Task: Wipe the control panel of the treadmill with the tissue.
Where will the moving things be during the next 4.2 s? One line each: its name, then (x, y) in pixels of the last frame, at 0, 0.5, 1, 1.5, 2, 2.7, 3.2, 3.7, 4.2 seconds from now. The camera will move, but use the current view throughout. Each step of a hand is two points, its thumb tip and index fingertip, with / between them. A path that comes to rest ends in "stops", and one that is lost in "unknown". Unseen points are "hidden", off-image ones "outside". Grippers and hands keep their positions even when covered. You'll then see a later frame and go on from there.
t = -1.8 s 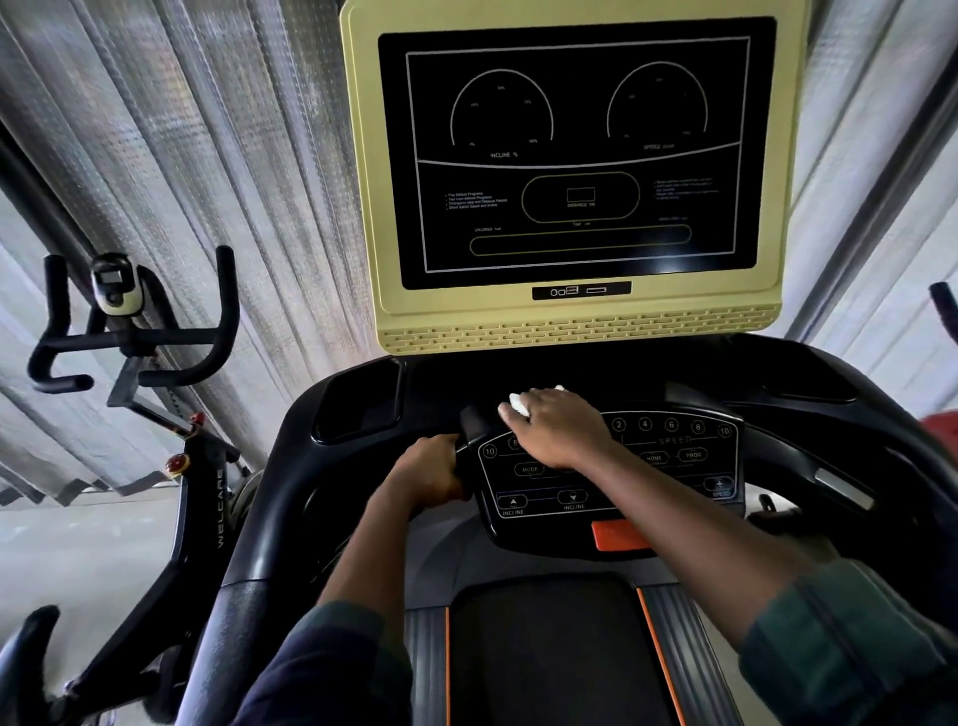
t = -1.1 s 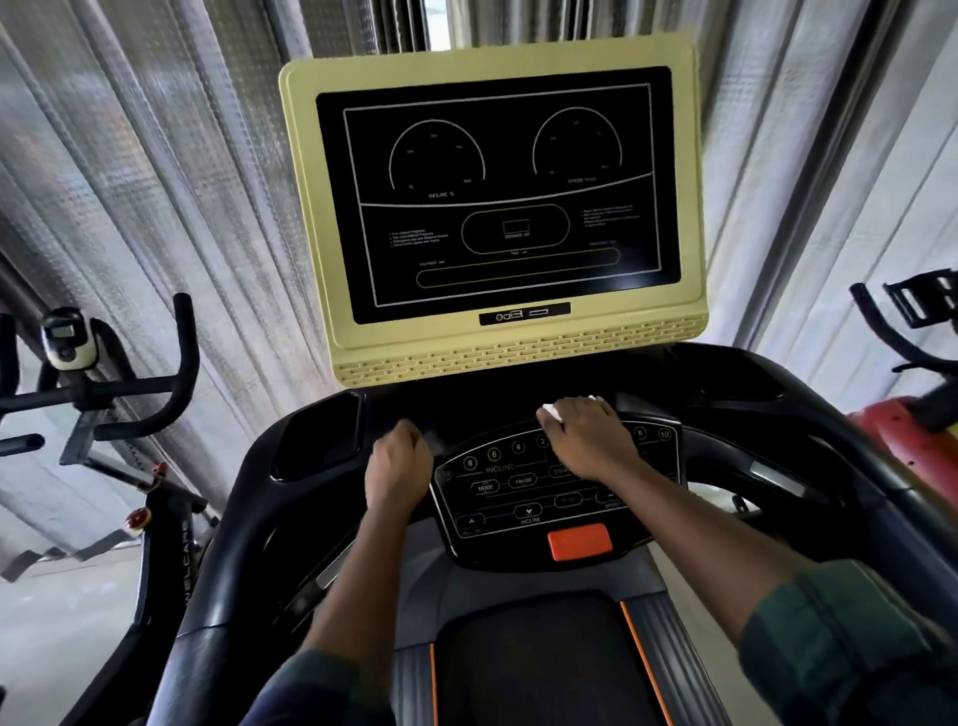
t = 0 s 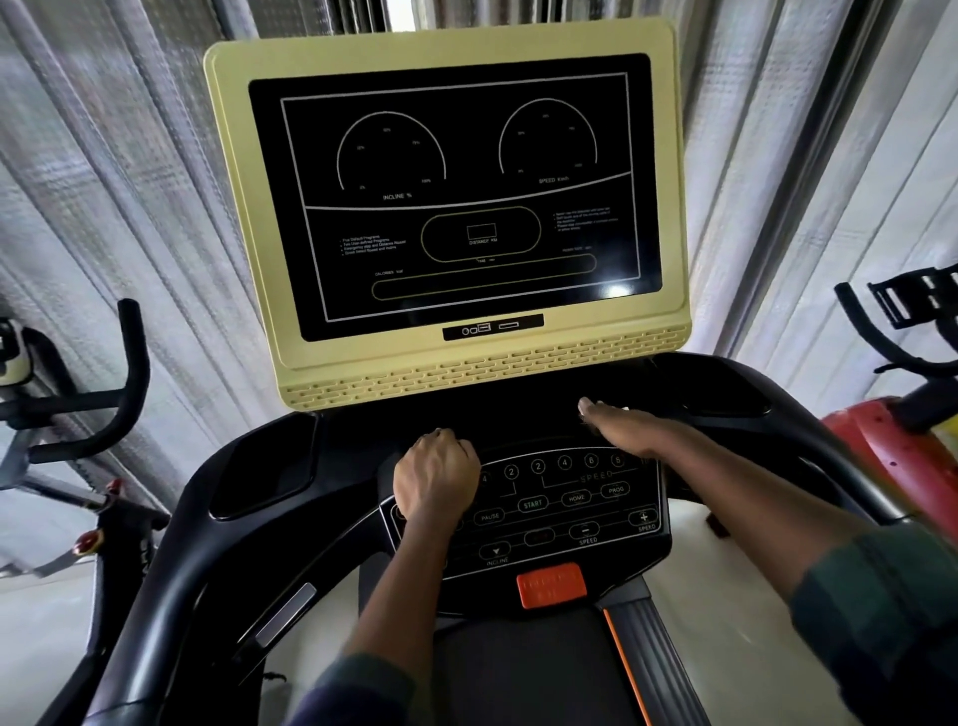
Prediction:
white tissue: (537, 415) (506, 407) (563, 413) (621, 419) (623, 429) (647, 502) (655, 527) (656, 551) (621, 582)
left hand: (454, 437)/(452, 454) (452, 436)/(450, 451) (456, 438)/(455, 453) (552, 423)/(550, 420) (552, 422)/(546, 415) (449, 448)/(449, 450) (394, 497)/(377, 507) (378, 555)/(367, 535) (376, 555)/(361, 538)
right hand: (577, 403)/(581, 400) (459, 410)/(469, 409) (553, 410)/(554, 407) (611, 414)/(621, 430) (616, 432)/(627, 425) (633, 518)/(663, 484) (645, 536)/(676, 518) (628, 531)/(678, 547) (584, 560)/(639, 574)

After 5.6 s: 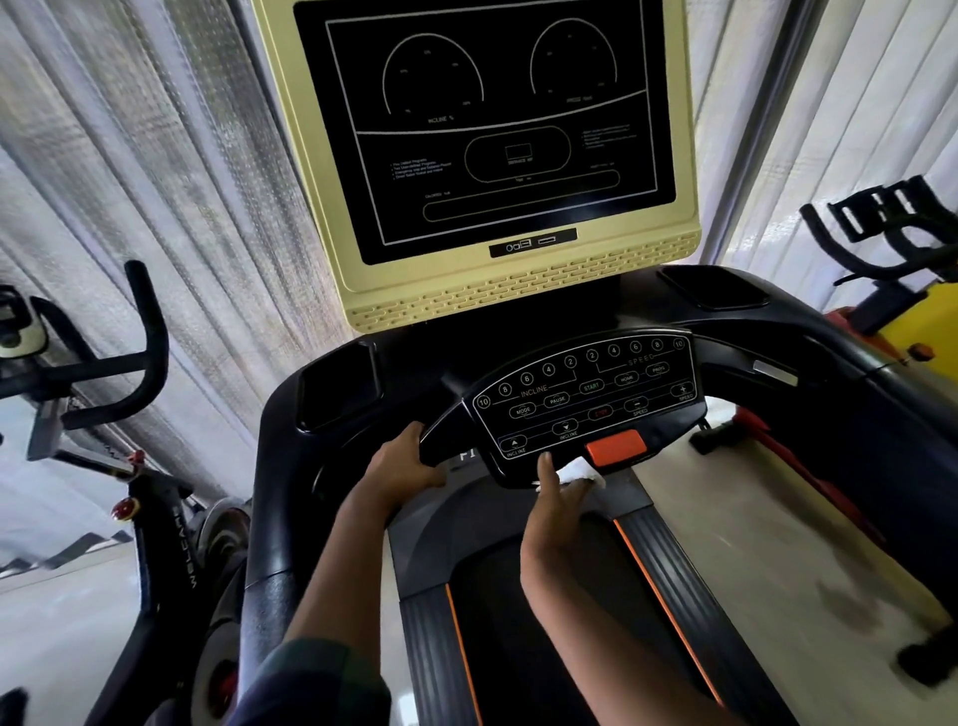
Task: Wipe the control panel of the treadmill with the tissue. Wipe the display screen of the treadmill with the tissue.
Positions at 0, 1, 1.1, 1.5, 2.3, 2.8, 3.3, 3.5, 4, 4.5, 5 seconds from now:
white tissue: (579, 473) (521, 456) (564, 450) (583, 434) (507, 366) (462, 270) (329, 85) (308, 6) outside outside (329, 5)
left hand: (446, 481)/(432, 446) (449, 473)/(433, 442) (456, 473)/(437, 446) (450, 467)/(434, 444) (461, 424)/(438, 396) (413, 316)/(405, 307) (288, 137)/(273, 137) (293, 98)/(293, 114) (289, 93)/(305, 124) stops
right hand: (548, 459)/(583, 471) (488, 495)/(530, 453) (517, 479)/(568, 449) (552, 460)/(588, 430) (524, 371)/(510, 361) (480, 270)/(457, 259) (353, 94)/(328, 69) (338, 25)/outside (317, 34)/outside (322, 31)/outside (325, 37)/outside

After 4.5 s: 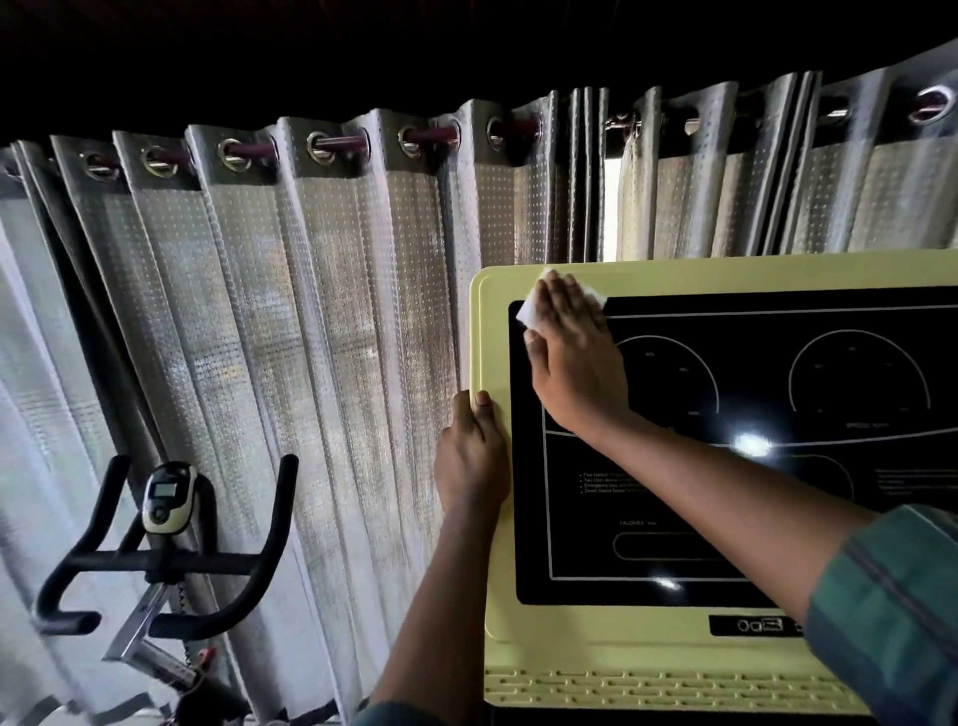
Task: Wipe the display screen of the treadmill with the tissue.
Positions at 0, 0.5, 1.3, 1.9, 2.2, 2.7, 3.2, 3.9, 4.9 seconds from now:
white tissue: (557, 301) (547, 308) (571, 316) (597, 327) (621, 323) (673, 317) (715, 312) (733, 309) (764, 314)
left hand: (480, 393)/(483, 405) (481, 395)/(484, 410) (479, 396)/(483, 411) (482, 397)/(485, 412) (482, 395)/(488, 415) (481, 396)/(489, 415) (482, 398)/(487, 418) (481, 396)/(487, 417) (661, 263)/(647, 270)
right hand: (532, 330)/(544, 283) (535, 337)/(536, 290) (558, 347)/(561, 298) (587, 365)/(583, 313) (614, 355)/(614, 305) (660, 349)/(668, 300) (704, 345)/(718, 300) (743, 341)/(738, 298) (763, 352)/(740, 309)

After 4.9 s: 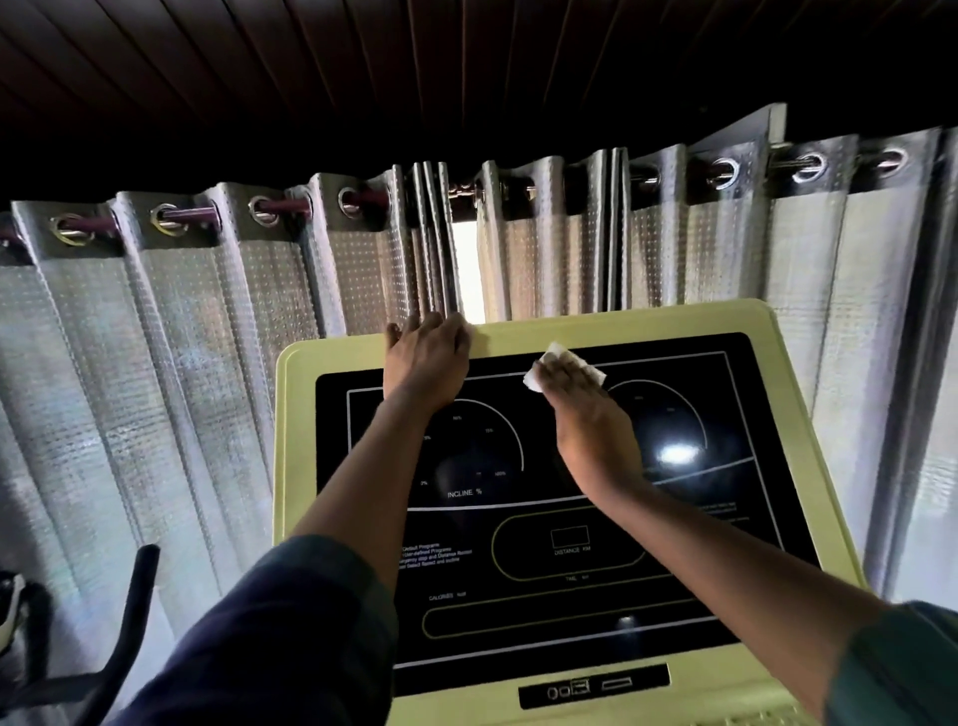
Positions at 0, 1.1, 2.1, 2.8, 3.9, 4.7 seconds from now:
white tissue: (563, 370) (721, 358) (743, 403) (722, 355) (626, 402) (575, 403)
left hand: (464, 328)/(461, 334) (533, 329)/(531, 316) (519, 309)/(510, 329) (520, 306)/(502, 337) (520, 309)/(503, 342) (323, 336)/(316, 348)
right hand: (566, 405)/(542, 367) (718, 397)/(707, 351) (738, 440)/(735, 400) (732, 393)/(716, 353) (630, 444)/(612, 397) (573, 447)/(559, 400)

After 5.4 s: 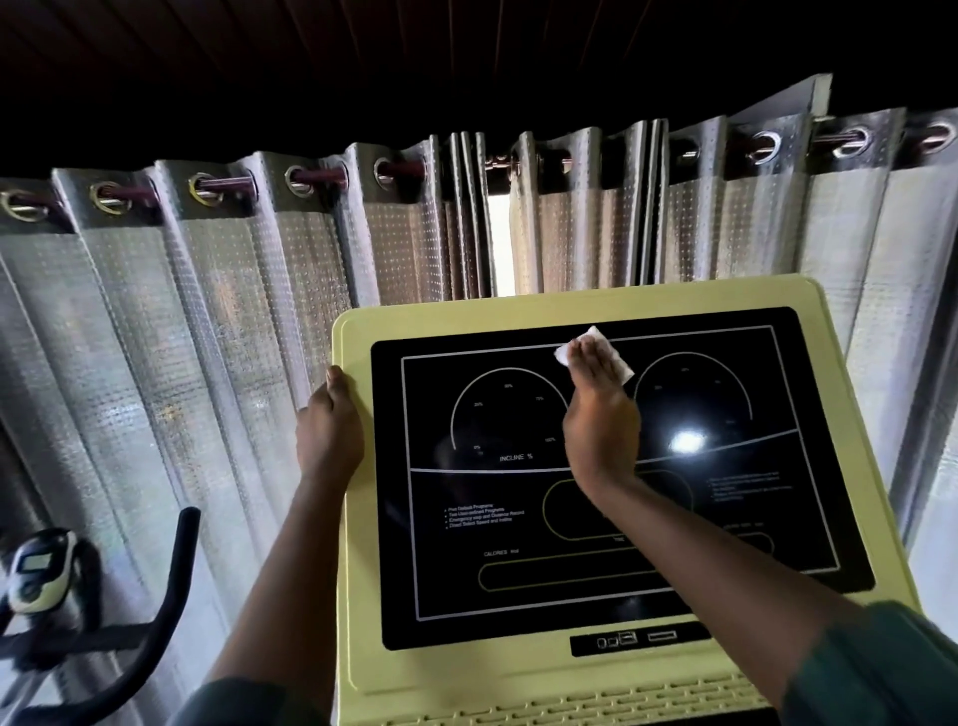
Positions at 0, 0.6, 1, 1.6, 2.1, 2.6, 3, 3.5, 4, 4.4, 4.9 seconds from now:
white tissue: (594, 355) (515, 389) (481, 385) (427, 376) (389, 408) (401, 451) (401, 450) (444, 415) (511, 385) (542, 387) (563, 424)
left hand: (332, 366)/(349, 388) (328, 383)/(353, 396) (326, 394)/(352, 403) (324, 397)/(355, 407) (324, 419)/(345, 416) (327, 439)/(361, 450) (329, 441)/(359, 455) (327, 439)/(356, 442) (325, 439)/(352, 447) (327, 441)/(359, 465) (344, 389)/(337, 377)
right hand: (583, 396)/(575, 351) (526, 423)/(499, 385) (496, 422)/(465, 380) (433, 413)/(406, 375) (399, 441)/(370, 409) (410, 493)/(382, 453) (412, 487)/(379, 449) (467, 451)/(425, 412) (520, 426)/(490, 383) (549, 431)/(520, 386) (580, 471)/(546, 417)

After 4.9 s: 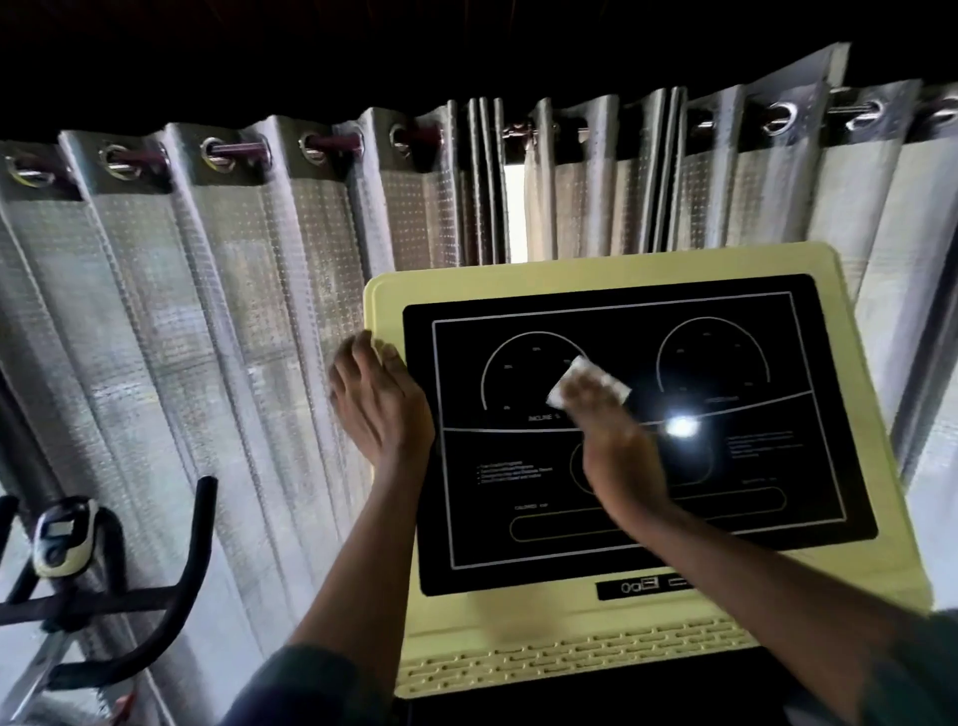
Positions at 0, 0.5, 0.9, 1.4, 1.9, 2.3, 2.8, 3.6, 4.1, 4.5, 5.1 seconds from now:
white tissue: (588, 386) (629, 396) (666, 396) (739, 361) (790, 351) (800, 380) (815, 397) (777, 422) (743, 399) (694, 401) (668, 396)
left hand: (380, 350)/(370, 340) (548, 249)/(532, 273) (549, 253)/(535, 280) (634, 244)/(615, 271) (631, 246)/(615, 277) (630, 249)/(613, 279) (628, 272)/(614, 257) (373, 410)/(370, 422) (364, 416)/(374, 444) (365, 416)/(373, 435) (365, 420)/(375, 432)
right hand: (604, 431)/(572, 380) (645, 437)/(609, 395) (683, 438)/(648, 394) (743, 403)/(722, 358) (784, 391)/(773, 341) (794, 422)/(789, 373) (813, 442)/(812, 393) (766, 456)/(764, 408) (739, 437)/(733, 388) (694, 439)/(686, 393) (654, 436)/(654, 388)

